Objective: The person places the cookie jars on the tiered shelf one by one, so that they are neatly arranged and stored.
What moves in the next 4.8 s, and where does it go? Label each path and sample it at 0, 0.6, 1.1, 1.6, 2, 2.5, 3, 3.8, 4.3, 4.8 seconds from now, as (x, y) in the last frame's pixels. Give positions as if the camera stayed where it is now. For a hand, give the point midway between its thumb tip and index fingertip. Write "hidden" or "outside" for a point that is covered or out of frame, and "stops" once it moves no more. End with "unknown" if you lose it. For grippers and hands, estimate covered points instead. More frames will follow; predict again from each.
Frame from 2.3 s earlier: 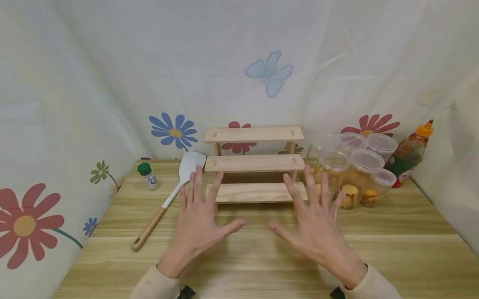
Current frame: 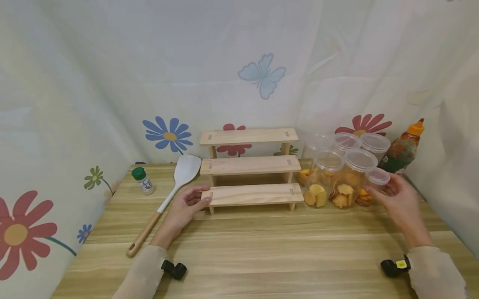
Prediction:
small clear cookie jar: (370, 188) (370, 187) (375, 184) (399, 162) (414, 141) (371, 119) (318, 113) (248, 114) (222, 119) (216, 121)
right hand: (363, 180) (360, 183) (365, 179) (390, 157) (402, 136) (357, 119) (308, 112) (242, 113) (217, 116) (211, 119)

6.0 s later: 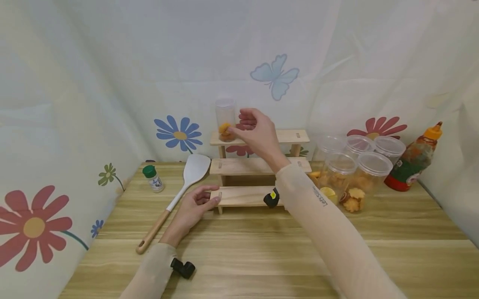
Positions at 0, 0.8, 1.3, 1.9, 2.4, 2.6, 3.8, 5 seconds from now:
tall clear jar of brown and golden cookies: (364, 182) (364, 182) (364, 182) (364, 182) (364, 182) (367, 182) (367, 181) (403, 155)
right hand: (230, 121) (277, 134) (335, 132) (378, 149) (370, 167) (361, 172) (351, 185) (383, 159)

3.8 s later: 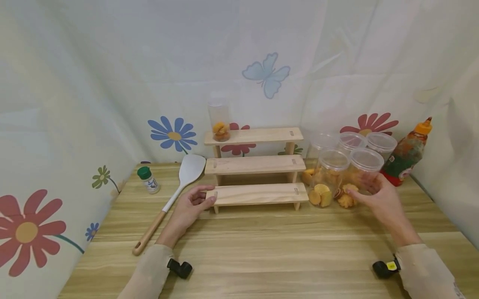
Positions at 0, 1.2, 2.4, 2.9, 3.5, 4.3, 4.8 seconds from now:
tall clear jar of brown and golden cookies: (357, 178) (389, 151) (310, 105) (275, 101) (255, 110) (251, 108) (251, 109)
right hand: (345, 181) (374, 155) (299, 105) (268, 103) (250, 111) (248, 115) (249, 115)

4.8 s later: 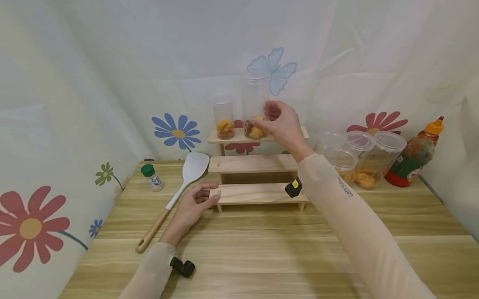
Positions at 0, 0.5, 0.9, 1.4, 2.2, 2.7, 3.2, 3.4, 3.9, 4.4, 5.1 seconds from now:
tall clear jar of round yellow cookies: (341, 168) (341, 168) (341, 168) (341, 168) (341, 168) (338, 176) (336, 176) (336, 176) (336, 177) (341, 170) (339, 142)
right hand: (254, 113) (272, 105) (317, 111) (349, 142) (339, 164) (327, 175) (325, 177) (325, 177) (324, 179) (331, 173) (327, 143)

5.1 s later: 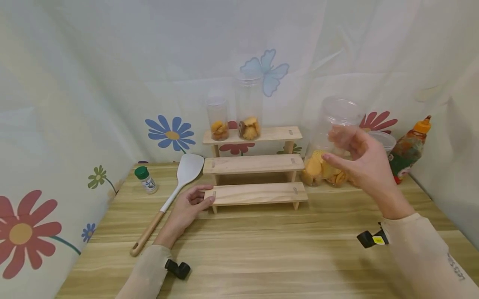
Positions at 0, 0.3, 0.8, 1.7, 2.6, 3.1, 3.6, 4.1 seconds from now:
tall clear jar of round yellow cookies: (329, 141) (319, 118) (296, 103) (285, 104) stops
right hand: (320, 143) (308, 124) (287, 107) (278, 106) (301, 103) (347, 115) (385, 128) (379, 144)

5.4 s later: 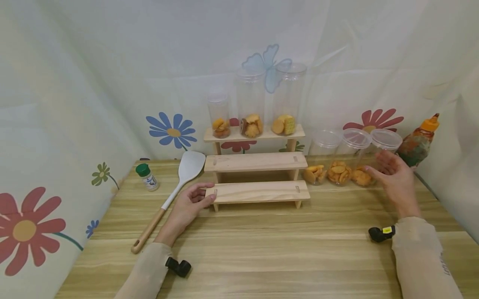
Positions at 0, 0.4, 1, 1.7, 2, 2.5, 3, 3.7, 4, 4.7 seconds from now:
tall clear jar of orange cookies: (374, 157) (376, 156) (393, 140) (401, 128) (377, 123) (301, 123) (249, 126) (222, 137) stops
right hand: (363, 158) (365, 157) (381, 142) (386, 130) (364, 125) (295, 122) (246, 127) (219, 137) (217, 139) (217, 144)

